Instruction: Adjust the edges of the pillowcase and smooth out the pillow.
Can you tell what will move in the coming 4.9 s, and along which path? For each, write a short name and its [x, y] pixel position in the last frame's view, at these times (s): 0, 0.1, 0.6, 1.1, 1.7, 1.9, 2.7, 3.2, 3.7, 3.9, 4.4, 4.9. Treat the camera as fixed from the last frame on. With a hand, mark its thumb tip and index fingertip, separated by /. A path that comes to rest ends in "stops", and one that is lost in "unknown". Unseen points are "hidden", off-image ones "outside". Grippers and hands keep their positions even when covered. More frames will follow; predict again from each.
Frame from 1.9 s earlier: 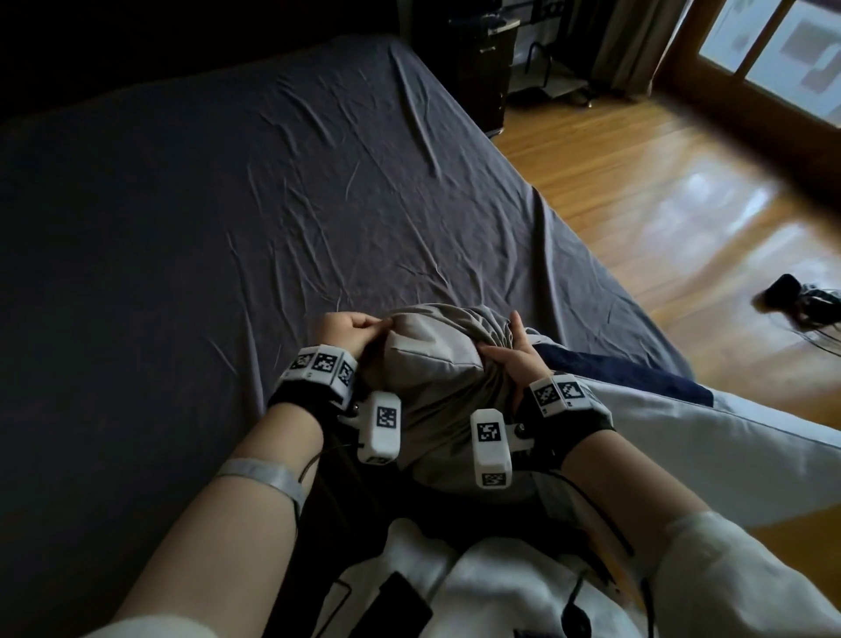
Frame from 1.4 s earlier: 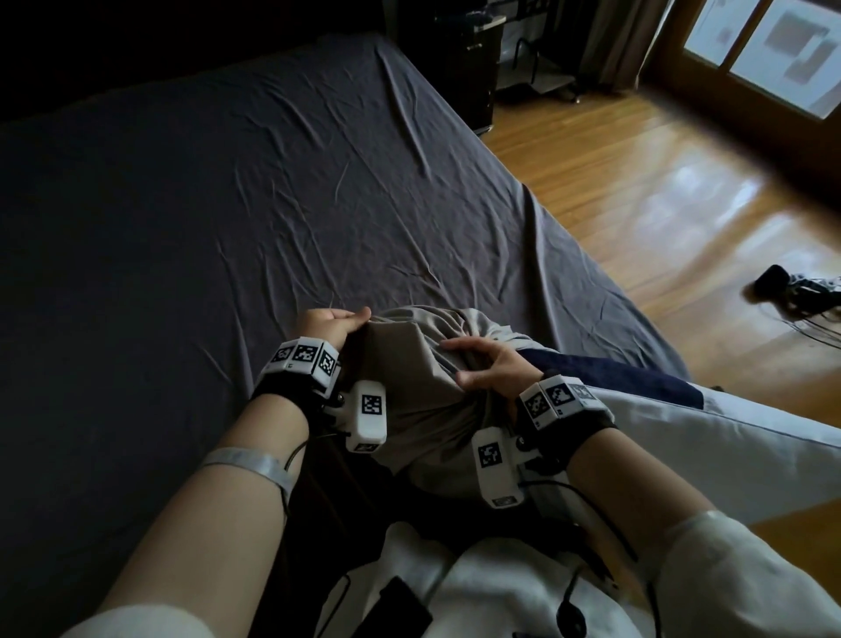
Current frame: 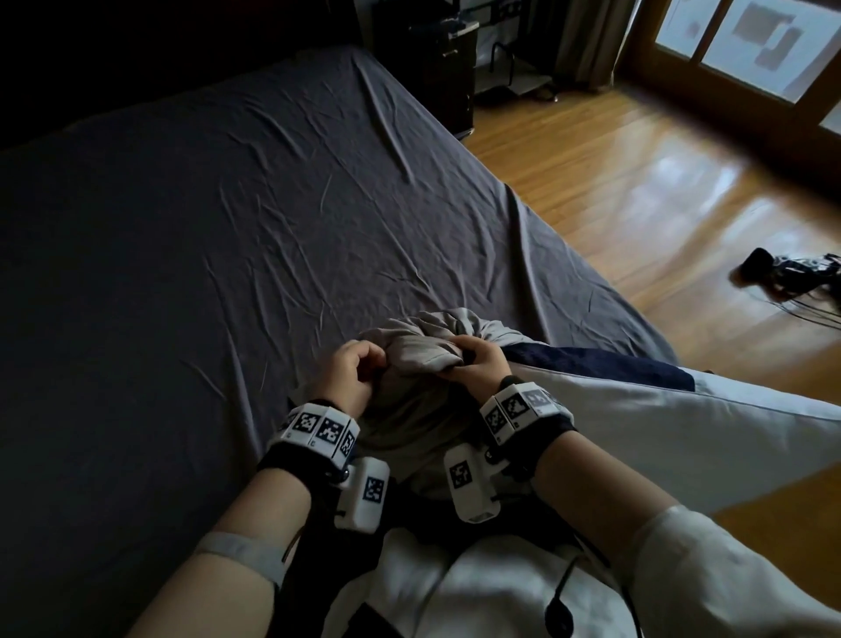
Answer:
gray pillowcase: [420, 392] [419, 394] [427, 392] [429, 393] [430, 386] [429, 387] [434, 390] [429, 388] [436, 389] stops
white pillow with navy stripe: [650, 424] [651, 422] [658, 428] [662, 430] [656, 421] [651, 423] [656, 423] [666, 417] [671, 421] [669, 421] [666, 422] [676, 426]
left hand: [369, 382]/[385, 366] [379, 380]/[387, 355] [400, 369]/[406, 357] [400, 366]/[408, 363] [416, 362]/[426, 356] [397, 374]/[402, 355] [423, 357]/[424, 342] [405, 381]/[390, 351] [386, 372]/[386, 374] [435, 352]/[441, 327] [412, 365]/[407, 337] [400, 355]/[402, 342]
right hand: [435, 372]/[441, 339] [432, 370]/[439, 336] [442, 390]/[447, 321] [450, 389]/[460, 313] [442, 377]/[456, 311] [440, 381]/[453, 314] [433, 385]/[438, 362] [449, 356]/[458, 352] [460, 361]/[453, 341] [456, 365]/[450, 344] [451, 368]/[453, 333] [459, 363]/[474, 307]

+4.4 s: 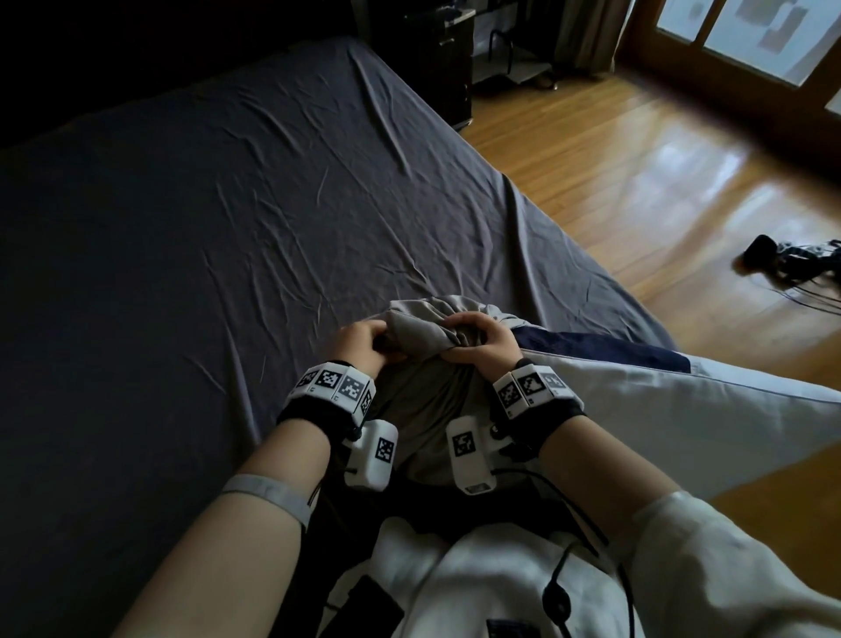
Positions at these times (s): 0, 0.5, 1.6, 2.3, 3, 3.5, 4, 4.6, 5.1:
left hand: [404, 355]/[400, 328] [393, 345]/[395, 333] [392, 332]/[388, 332] [410, 340]/[409, 339] [413, 357]/[400, 342] [403, 365]/[413, 358] [401, 331]/[432, 300] [397, 284]/[398, 315] [413, 316]/[410, 312]
right hand: [443, 358]/[445, 322] [451, 353]/[466, 297] [454, 379]/[457, 301] [433, 370]/[468, 294] [449, 342]/[485, 298] [458, 333]/[496, 297] [462, 339]/[494, 302] [454, 347]/[480, 302] [450, 356]/[476, 304]

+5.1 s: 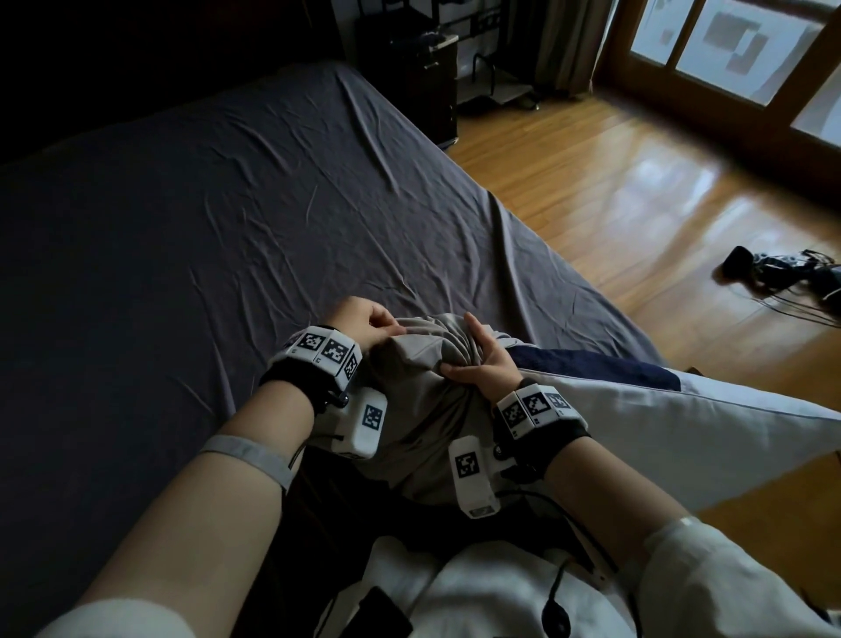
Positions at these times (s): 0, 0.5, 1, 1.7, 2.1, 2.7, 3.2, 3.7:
gray pillowcase: [420, 401] [423, 401] [417, 393] [428, 395] [419, 395] [396, 404] [427, 376] [434, 395]
white pillow with navy stripe: [654, 424] [660, 424] [648, 411] [658, 414] [648, 409] [616, 341] [668, 321] [680, 311]
left hand: [401, 333]/[398, 329] [394, 327]/[397, 327] [400, 365]/[394, 353] [424, 344]/[422, 314] [403, 362]/[400, 354] [281, 371]/[285, 378] [241, 306]/[240, 317] [249, 328]/[241, 346]
right hand: [439, 372]/[463, 320] [440, 375]/[461, 325] [440, 341]/[476, 316] [452, 345]/[478, 316] [431, 352]/[461, 313] [469, 327]/[473, 313] [577, 289]/[574, 278] [609, 296]/[611, 293]

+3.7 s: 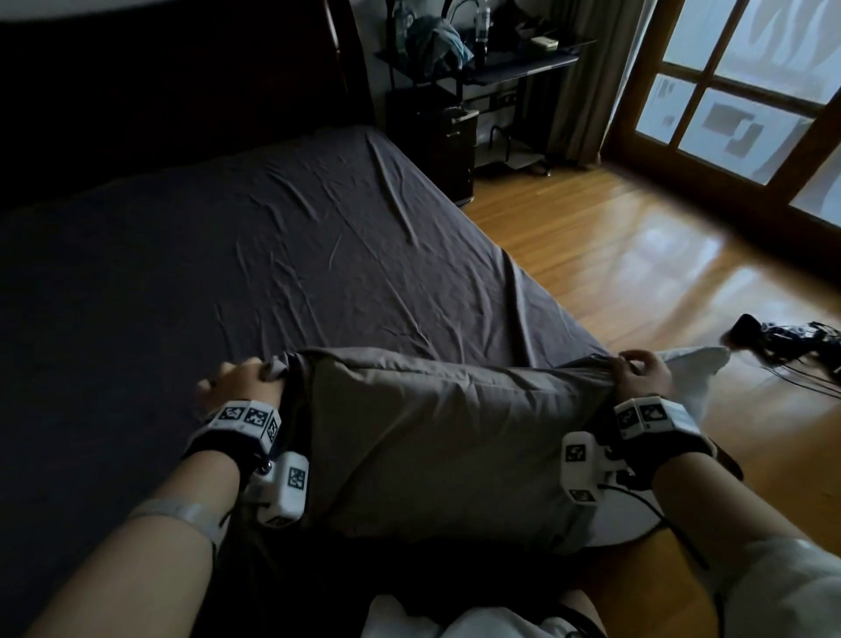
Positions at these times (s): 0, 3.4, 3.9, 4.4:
gray pillowcase: [447, 445] [440, 439] [430, 440] [437, 446]
white pillow with navy stripe: [686, 379] [607, 399] [593, 401] [595, 390]
left hand: [277, 367]/[267, 383] [295, 508]/[283, 523] [329, 503]/[323, 518] [297, 514]/[290, 519]
right hand: [618, 358]/[620, 356] [569, 456]/[585, 466] [527, 435]/[553, 435] [551, 415]/[574, 435]

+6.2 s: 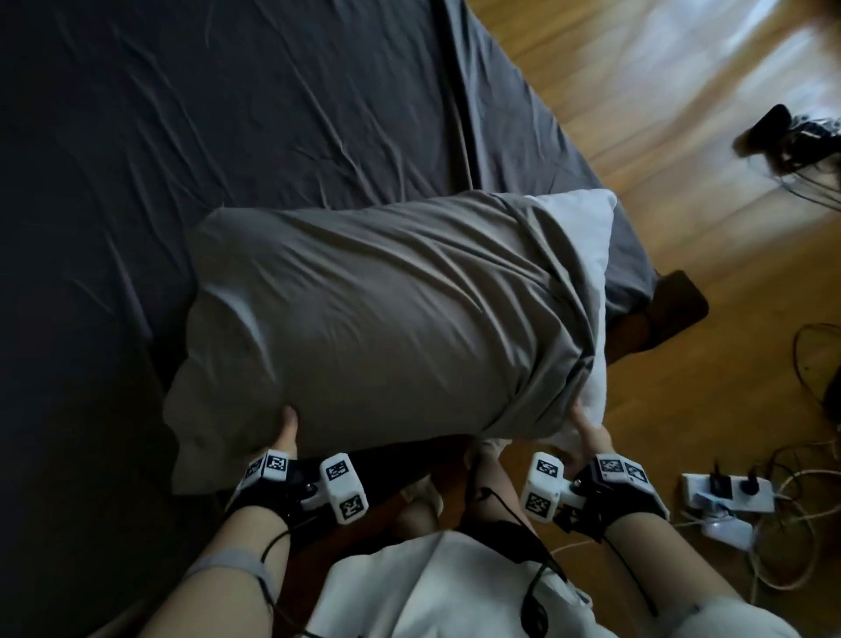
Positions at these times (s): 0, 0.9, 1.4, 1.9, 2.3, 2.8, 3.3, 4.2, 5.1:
gray pillowcase: [384, 329] [319, 364] [328, 271] [363, 262] [354, 262] [395, 261] [388, 261] [360, 260] [297, 367]
white pillow with navy stripe: [586, 250] [589, 317] [520, 235] [535, 225] [538, 243] [573, 319] [574, 234] [577, 308] [704, 352]
left hand: [293, 402]/[287, 440] [174, 225]/[179, 248] [341, 312]/[332, 294] [345, 252]/[313, 217] [342, 282]/[308, 245] [414, 209]/[381, 183] [380, 252]/[356, 222] [323, 323]/[331, 345] [249, 308]/[263, 345]
right hand: [567, 387]/[576, 420] [656, 200]/[650, 209] [481, 273]/[492, 274] [494, 224]/[512, 232] [477, 167]/[489, 191] [565, 183]/[573, 181] [521, 269]/[535, 275] [502, 369]/[501, 370] [478, 351]/[522, 221]

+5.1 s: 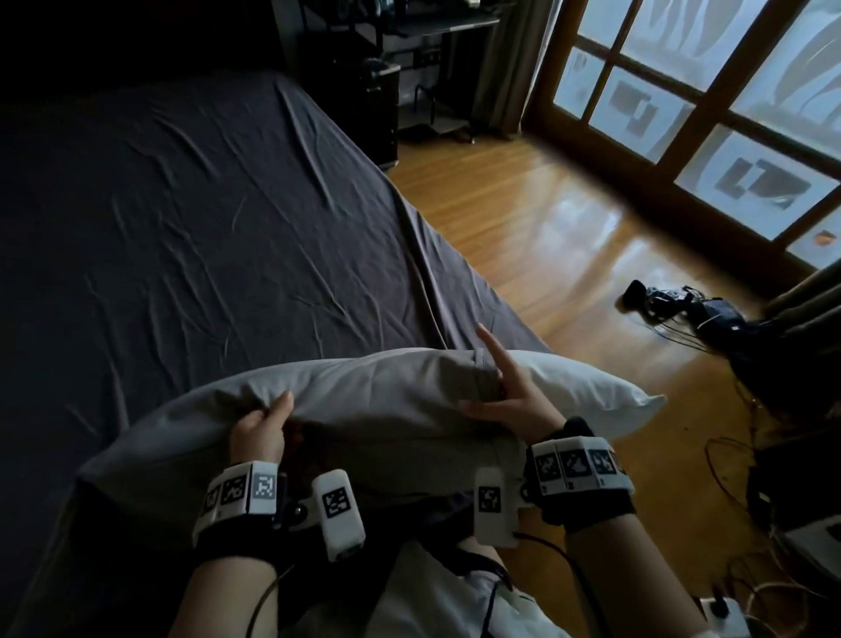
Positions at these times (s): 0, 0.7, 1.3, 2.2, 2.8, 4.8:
gray pillowcase: [328, 428] [313, 453] [308, 486] [306, 485] [330, 466] [355, 465]
white pillow with navy stripe: [585, 392] [589, 426] [583, 462] [590, 471] [599, 441] [605, 443]
left hand: [293, 388]/[299, 416] [284, 381]/[279, 418] [309, 414]/[301, 450] [355, 409]/[338, 452] [366, 418]/[358, 453] [332, 416]/[332, 421]
right hand: [457, 408]/[475, 326] [412, 432]/[414, 357] [440, 427]/[422, 405] [408, 443]/[410, 363] [416, 440]/[405, 365] [432, 372]/[422, 370]

